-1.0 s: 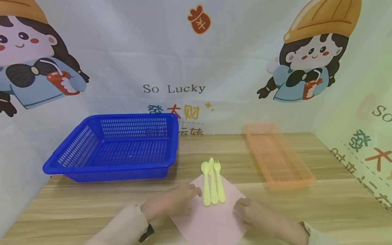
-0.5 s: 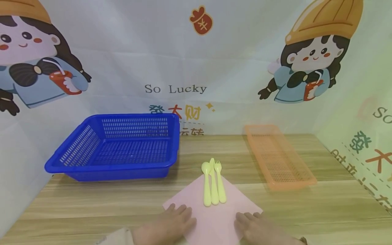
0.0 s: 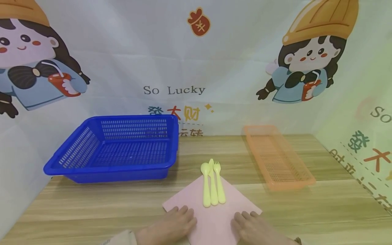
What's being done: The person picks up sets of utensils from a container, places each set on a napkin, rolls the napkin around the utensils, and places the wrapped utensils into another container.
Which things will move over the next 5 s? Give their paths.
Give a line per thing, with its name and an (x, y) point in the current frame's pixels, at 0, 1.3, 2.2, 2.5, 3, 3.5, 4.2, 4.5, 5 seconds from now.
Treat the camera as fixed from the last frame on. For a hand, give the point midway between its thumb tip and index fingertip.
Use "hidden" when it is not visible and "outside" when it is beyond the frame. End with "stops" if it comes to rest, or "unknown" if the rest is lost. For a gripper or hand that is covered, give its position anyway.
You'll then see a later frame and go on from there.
pink napkin: (213, 210) (212, 210) (212, 194) stops
left hand: (186, 219) (181, 209) (185, 186) (200, 198) (209, 207) unknown
right hand: (227, 231) (229, 211) (232, 191) (231, 190) (230, 191) (217, 202) (228, 210) (239, 211) (238, 201)

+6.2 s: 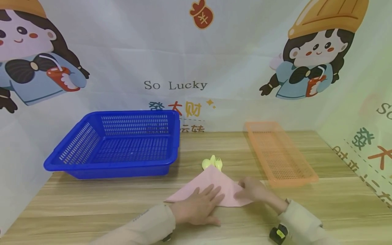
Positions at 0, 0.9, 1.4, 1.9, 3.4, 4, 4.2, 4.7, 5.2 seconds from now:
right hand: (231, 190) (224, 176) (226, 187) (218, 186) (206, 185) (208, 188) (210, 190) (217, 195) (212, 198)

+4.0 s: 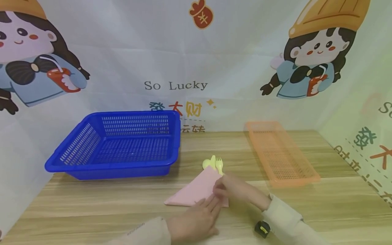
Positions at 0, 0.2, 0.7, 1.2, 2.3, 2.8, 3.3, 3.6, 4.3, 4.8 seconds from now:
left hand: (214, 210) (213, 210) (212, 210) (210, 208) (201, 205) (203, 203) (203, 203) (204, 204) (201, 203) (197, 196)
right hand: (209, 188) (211, 190) (218, 196) (212, 199) (217, 199) (217, 197) (213, 197) stops

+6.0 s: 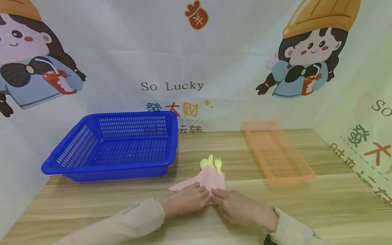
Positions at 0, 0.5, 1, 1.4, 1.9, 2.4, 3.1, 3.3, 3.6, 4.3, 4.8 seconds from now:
pink napkin: (209, 185) (210, 185) (211, 185) (213, 185) (216, 186) (217, 187) (218, 186) (218, 186) (218, 186) (216, 187) (216, 185)
left hand: (199, 193) (201, 194) (201, 195) (208, 192) (210, 177) (205, 193) (209, 199) (209, 197) (208, 191) (207, 186) (207, 186)
right hand: (209, 197) (210, 196) (211, 197) (212, 192) (213, 193) (212, 189) (219, 193) (221, 193) (218, 188) (216, 185) (215, 184)

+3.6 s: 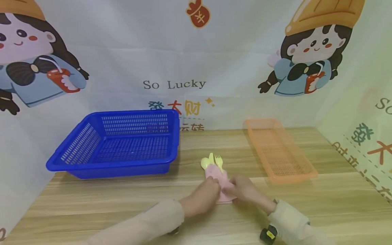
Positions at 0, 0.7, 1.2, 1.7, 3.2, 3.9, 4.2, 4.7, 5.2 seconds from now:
pink napkin: (220, 184) (217, 185) (217, 183) (216, 174) (210, 158) (207, 156) (205, 159) stops
yellow utensil set (spoon, knife, fork): (217, 177) (216, 177) (217, 175) (217, 164) (210, 144) (204, 143) (202, 146) stops
left hand: (210, 189) (208, 183) (208, 184) (207, 177) (208, 161) (205, 156) (205, 151) (204, 149) (203, 149)
right hand: (220, 186) (217, 183) (216, 182) (216, 173) (215, 163) (214, 165) (214, 167) stops

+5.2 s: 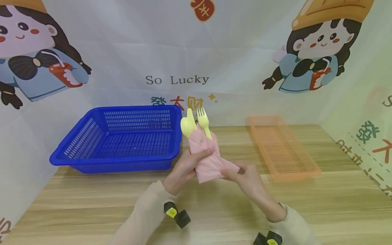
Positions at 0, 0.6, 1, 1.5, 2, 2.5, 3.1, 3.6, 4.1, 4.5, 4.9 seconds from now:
pink napkin: (206, 157) (208, 158) (209, 159) (210, 157) (207, 153) (208, 149) (208, 145) (209, 145) (209, 147) (210, 150) (213, 152)
yellow utensil set (spoon, knife, fork): (203, 144) (205, 146) (208, 146) (208, 143) (204, 140) (205, 137) (204, 134) (205, 133) (206, 135) (209, 137) (212, 140)
left hand: (206, 145) (208, 151) (209, 152) (207, 161) (204, 157) (207, 155) (206, 150) (207, 150) (207, 153) (208, 156) (209, 159)
right hand: (216, 166) (209, 165) (210, 164) (211, 162) (218, 162) (209, 163) (217, 157) (218, 154) (217, 156) (216, 158) (215, 159)

